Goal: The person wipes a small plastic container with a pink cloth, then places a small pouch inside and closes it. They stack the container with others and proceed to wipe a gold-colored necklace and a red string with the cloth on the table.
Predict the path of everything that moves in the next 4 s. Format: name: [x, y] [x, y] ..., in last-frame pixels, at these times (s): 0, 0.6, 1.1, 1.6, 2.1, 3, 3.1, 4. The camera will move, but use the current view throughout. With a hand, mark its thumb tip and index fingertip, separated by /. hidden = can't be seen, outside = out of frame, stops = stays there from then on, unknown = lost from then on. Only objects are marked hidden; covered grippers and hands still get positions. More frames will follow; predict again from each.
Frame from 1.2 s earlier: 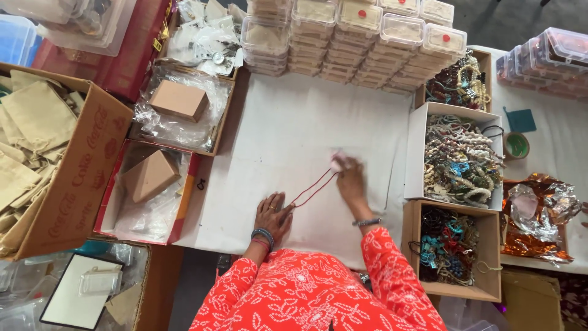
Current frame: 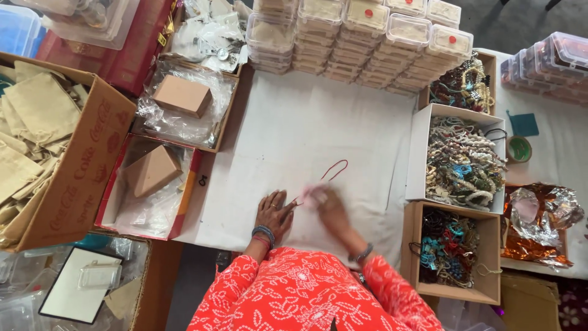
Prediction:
pink cloth: [310, 194] [325, 176] [347, 172] [376, 187] [378, 192] stops
red string necklace: [323, 180] [314, 189] [314, 189] [326, 190] [321, 196] [328, 205] [327, 201] [329, 198]
left hand: [291, 214]/[294, 203] [291, 214]/[295, 203] [293, 208]/[292, 205] [300, 197]/[300, 197] [311, 194]/[314, 196] [312, 187]/[320, 184] [314, 189]/[321, 184] [306, 186]/[317, 183]
right hand: [326, 201]/[316, 189] [331, 189]/[321, 175] [345, 185]/[340, 170] [365, 205]/[371, 190] [330, 203]/[330, 197] [343, 209]/[344, 203] stops

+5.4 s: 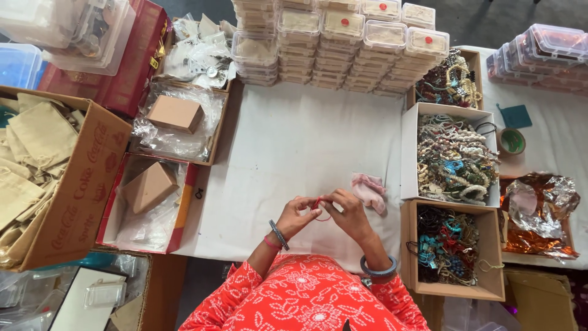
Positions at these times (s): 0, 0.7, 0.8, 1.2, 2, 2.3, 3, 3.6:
red string necklace: [320, 205] [315, 195] [315, 196] [313, 200] [318, 199] [318, 194] [326, 179] [323, 174]
left hand: [319, 210]/[321, 198] [310, 199]/[317, 189] [313, 203]/[318, 192] [318, 206]/[317, 203] [317, 200]/[317, 200] [317, 195]/[316, 195] [281, 209]/[282, 208] [279, 205]/[284, 203]
right hand: [323, 205]/[323, 198] [325, 208]/[321, 203] [327, 208]/[322, 202] [323, 205]/[324, 197] [319, 204]/[322, 189] [321, 197]/[322, 187] [332, 180]/[333, 171] [332, 182]/[335, 173]

